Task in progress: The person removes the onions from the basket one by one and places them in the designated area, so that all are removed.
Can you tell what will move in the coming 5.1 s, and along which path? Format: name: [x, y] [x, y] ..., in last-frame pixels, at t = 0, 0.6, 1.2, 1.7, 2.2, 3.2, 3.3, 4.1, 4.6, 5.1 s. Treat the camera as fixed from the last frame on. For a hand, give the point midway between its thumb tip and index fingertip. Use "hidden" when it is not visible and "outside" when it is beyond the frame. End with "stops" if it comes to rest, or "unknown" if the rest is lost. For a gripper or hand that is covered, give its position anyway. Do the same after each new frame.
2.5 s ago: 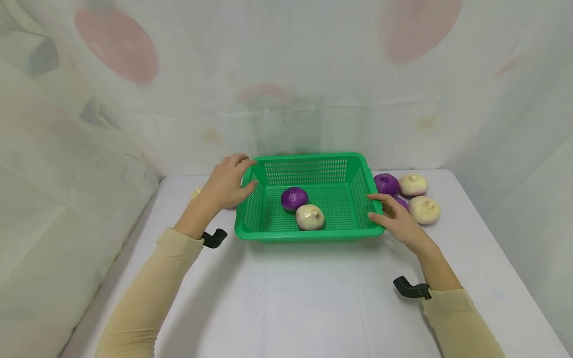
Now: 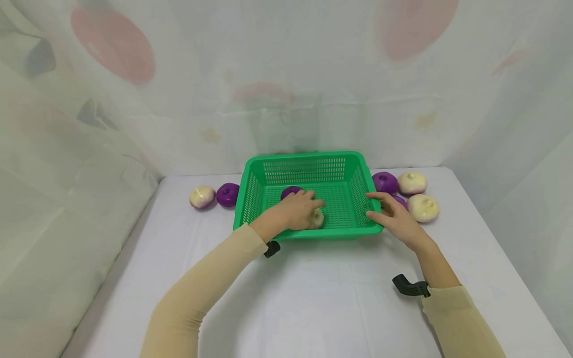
white onion with purple base: [312, 217] [312, 215] [305, 207] [295, 202] [275, 194] [230, 194] [228, 195] [224, 209] [225, 216] [224, 217]
left hand: [317, 217] [314, 218] [306, 210] [295, 205] [274, 195] [228, 192] [225, 193] [223, 209] [225, 215] [227, 216]

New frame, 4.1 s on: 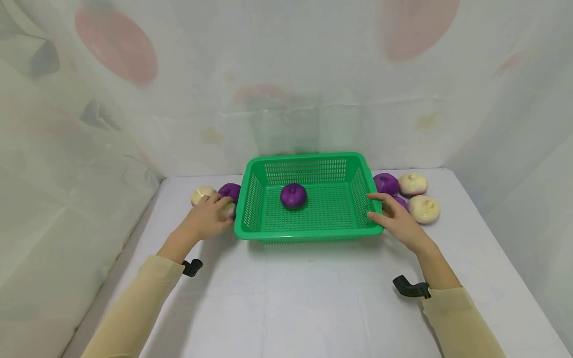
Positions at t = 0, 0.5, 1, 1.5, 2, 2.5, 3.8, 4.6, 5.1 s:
left hand: [224, 209] [226, 216] [228, 216] [228, 215] [226, 210] [225, 194] [263, 171] [285, 170] [292, 175]

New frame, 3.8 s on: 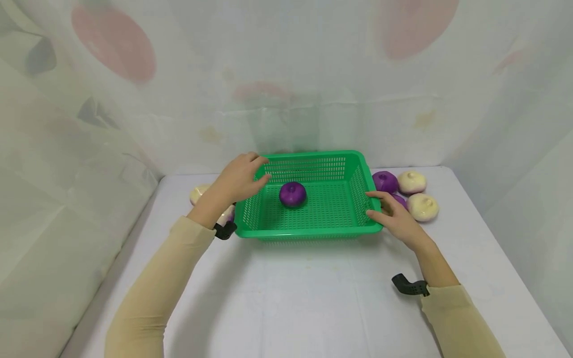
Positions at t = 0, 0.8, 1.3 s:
left hand: [262, 169] [284, 168] [292, 174]

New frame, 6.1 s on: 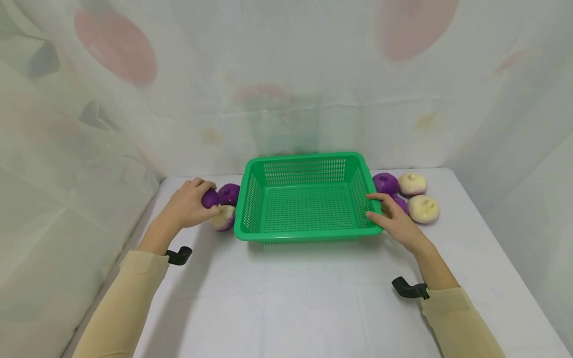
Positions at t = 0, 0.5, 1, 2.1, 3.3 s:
purple onion: [208, 199] [201, 207] [199, 213] stops
left hand: [209, 200] [202, 207] [198, 212] [199, 213] [199, 208]

